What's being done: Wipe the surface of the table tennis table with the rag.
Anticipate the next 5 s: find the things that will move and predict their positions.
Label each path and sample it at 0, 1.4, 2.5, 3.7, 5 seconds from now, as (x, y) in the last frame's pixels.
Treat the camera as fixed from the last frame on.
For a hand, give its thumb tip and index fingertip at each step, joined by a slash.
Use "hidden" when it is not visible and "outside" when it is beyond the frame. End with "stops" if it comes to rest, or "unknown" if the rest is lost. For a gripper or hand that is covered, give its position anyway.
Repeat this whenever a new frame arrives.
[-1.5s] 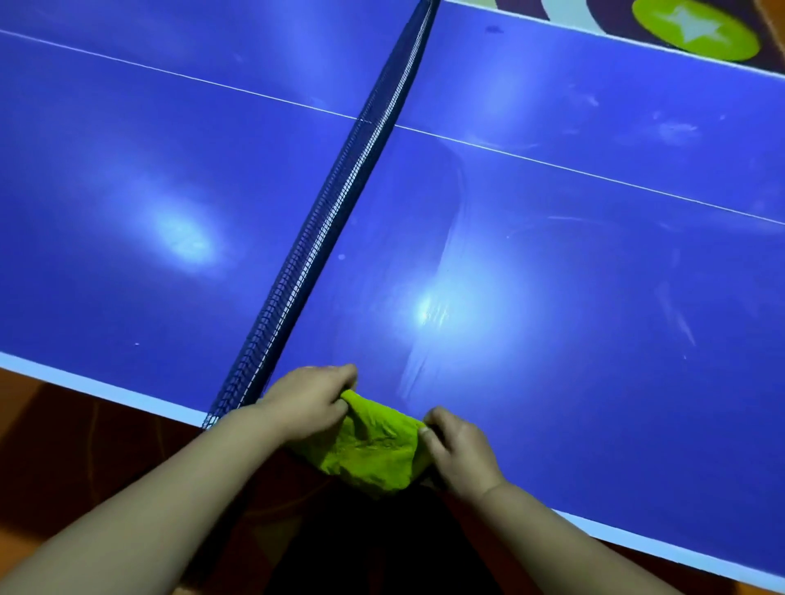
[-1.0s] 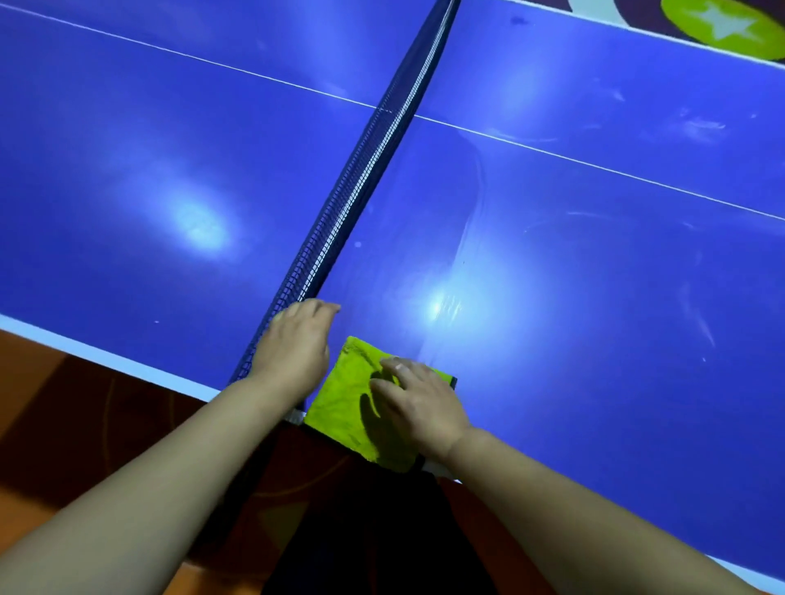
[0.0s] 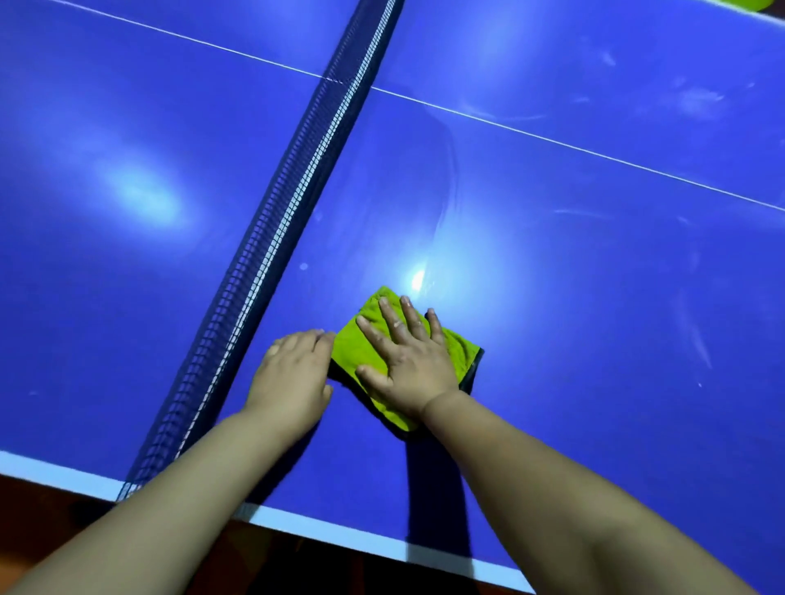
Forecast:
lime green rag with black trim: (404, 357) (431, 129) (430, 425) (551, 289) (588, 302)
left hand: (328, 389)/(328, 333) (427, 260)/(427, 198) (343, 446)/(328, 386) (518, 326)/(507, 265) (528, 312)/(518, 266)
right hand: (361, 366)/(360, 316) (404, 121)/(403, 98) (385, 443)/(386, 385) (521, 288)/(517, 249) (559, 300)/(558, 261)

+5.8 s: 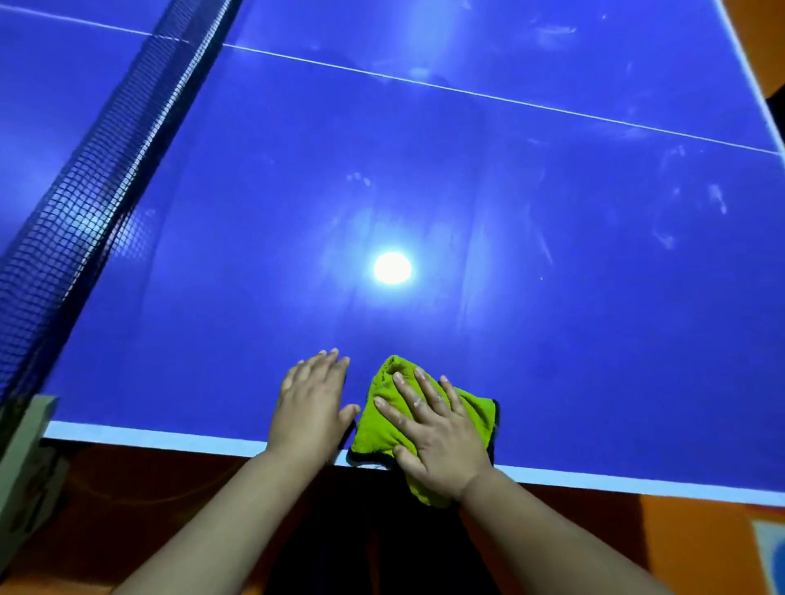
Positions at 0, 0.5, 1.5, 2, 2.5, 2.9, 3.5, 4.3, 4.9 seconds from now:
lime green rag with black trim: (423, 428) (481, 267) (524, 123) (535, 251) (538, 427) (577, 410) (587, 219) (569, 128) (613, 254)
left hand: (362, 392)/(347, 341) (431, 282)/(416, 240) (456, 217)/(445, 180) (473, 248)/(468, 206) (458, 390)/(454, 360) (485, 412)/(482, 360) (570, 243)/(544, 191) (553, 234)/(542, 186) (566, 262)/(563, 230)
right hand: (396, 450)/(378, 396) (454, 274)/(445, 237) (504, 121)/(500, 96) (509, 254)/(506, 220) (505, 446)/(496, 390) (547, 422)/(534, 371) (563, 221)/(553, 188) (552, 131)/(545, 106) (594, 257)/(580, 225)

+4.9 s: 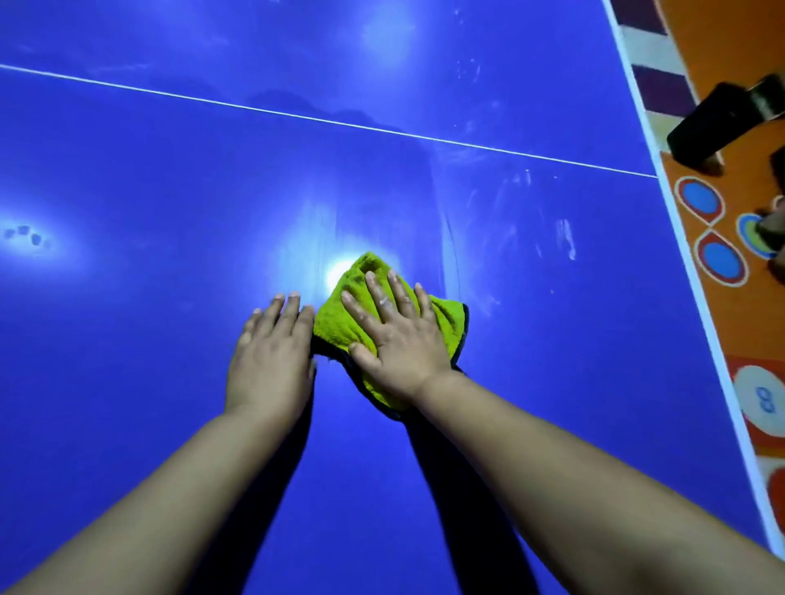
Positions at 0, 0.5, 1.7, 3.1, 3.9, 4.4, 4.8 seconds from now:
lime green rag with black trim: (389, 334) outside (473, 289) (530, 330) outside (580, 468) (568, 269)
left hand: (307, 353)/(305, 304) outside (419, 305)/(413, 275) (457, 328)/(438, 280) outside (525, 535)/(506, 487) (536, 288)/(529, 249)
right hand: (353, 343)/(346, 292) outside/(335, 545) (435, 294)/(427, 247) (508, 335)/(495, 287) outside (541, 491)/(520, 426) (539, 274)/(519, 233)

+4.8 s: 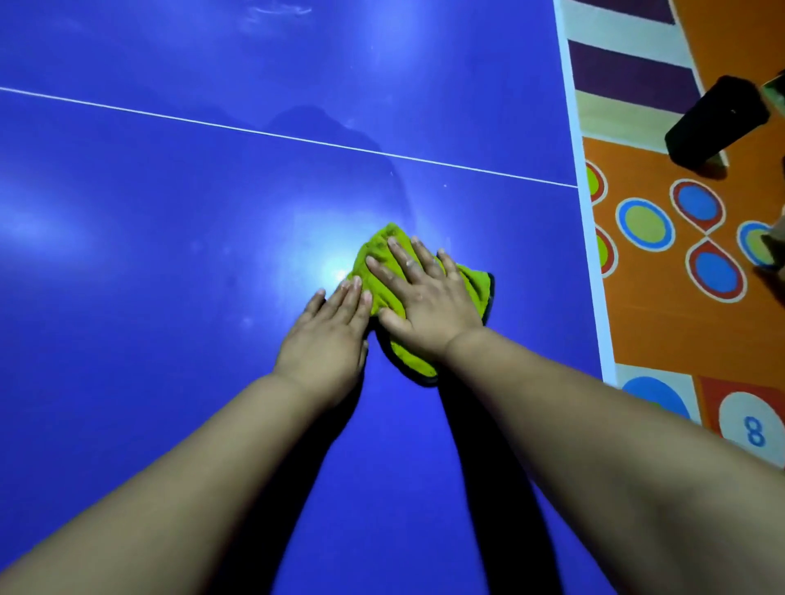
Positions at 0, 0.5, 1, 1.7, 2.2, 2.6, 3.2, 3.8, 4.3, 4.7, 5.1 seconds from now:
lime green rag with black trim: (422, 301) (427, 173) (472, 244) outside outside outside (545, 269) (553, 200) (587, 363) outside outside
left hand: (369, 326)/(370, 276) (379, 289)/(364, 228) (375, 291)/(366, 233) outside outside outside (508, 305)/(502, 257) (523, 327)/(496, 265) (497, 439)/(492, 403) outside outside
right hand: (379, 307)/(370, 254) (401, 176)/(390, 138) (442, 248)/(436, 205) outside/(422, 532) outside outside/(474, 547) (520, 281)/(494, 237) (529, 197)/(530, 161) (557, 360)/(568, 307) outside/(587, 588) outside

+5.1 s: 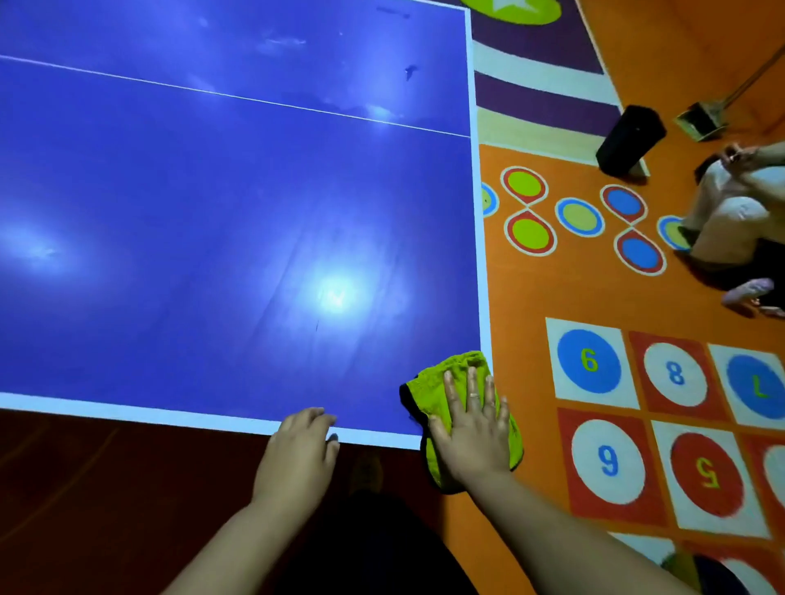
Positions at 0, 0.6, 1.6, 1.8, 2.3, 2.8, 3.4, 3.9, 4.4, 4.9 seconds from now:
lime green rag with black trim: (462, 417) (457, 411) (106, 346) (123, 347) (350, 346) (449, 335) (228, 299) (126, 277) (327, 270) (452, 284)
left hand: (336, 430)/(334, 408) (275, 373)/(279, 354) outside/(11, 347) (23, 385)/(41, 343) (232, 361)/(240, 326) (272, 378)/(280, 339) (84, 325)/(88, 296) (58, 313)/(53, 277) (215, 293)/(214, 263) (316, 279)/(321, 252)
right hand: (432, 418)/(450, 380) (423, 401)/(449, 371) (44, 356)/(99, 316) (79, 351)/(106, 318) (322, 343)/(340, 315) (431, 311)/(463, 292) (192, 288)/(233, 269) (91, 277)/(101, 238) (301, 265)/(320, 237) (433, 267)/(460, 247)

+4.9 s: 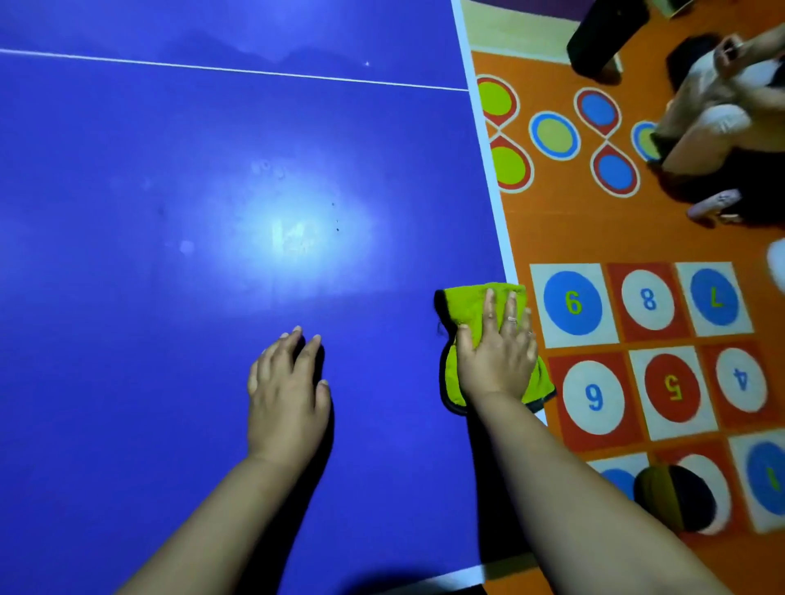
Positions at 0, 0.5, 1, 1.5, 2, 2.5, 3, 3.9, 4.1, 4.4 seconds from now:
lime green rag with black trim: (492, 348) (282, 326) outside (92, 314) (372, 252) (465, 235) (231, 228) (132, 211) (249, 190) (399, 178)
left hand: (315, 388)/(312, 345) (110, 424)/(95, 382) outside outside (273, 303)/(256, 271) (292, 282)/(280, 250) (59, 313)/(38, 280) (21, 304)/outside (133, 260)/(118, 233) (273, 218)/(265, 197)
right hand: (463, 325)/(494, 292) (233, 307)/(271, 260) outside (34, 325)/(22, 266) (336, 244)/(349, 202) (440, 209)/(474, 186) (170, 210)/(218, 165) (81, 214)/(80, 162) (206, 184)/(216, 138) (367, 165)/(383, 128)

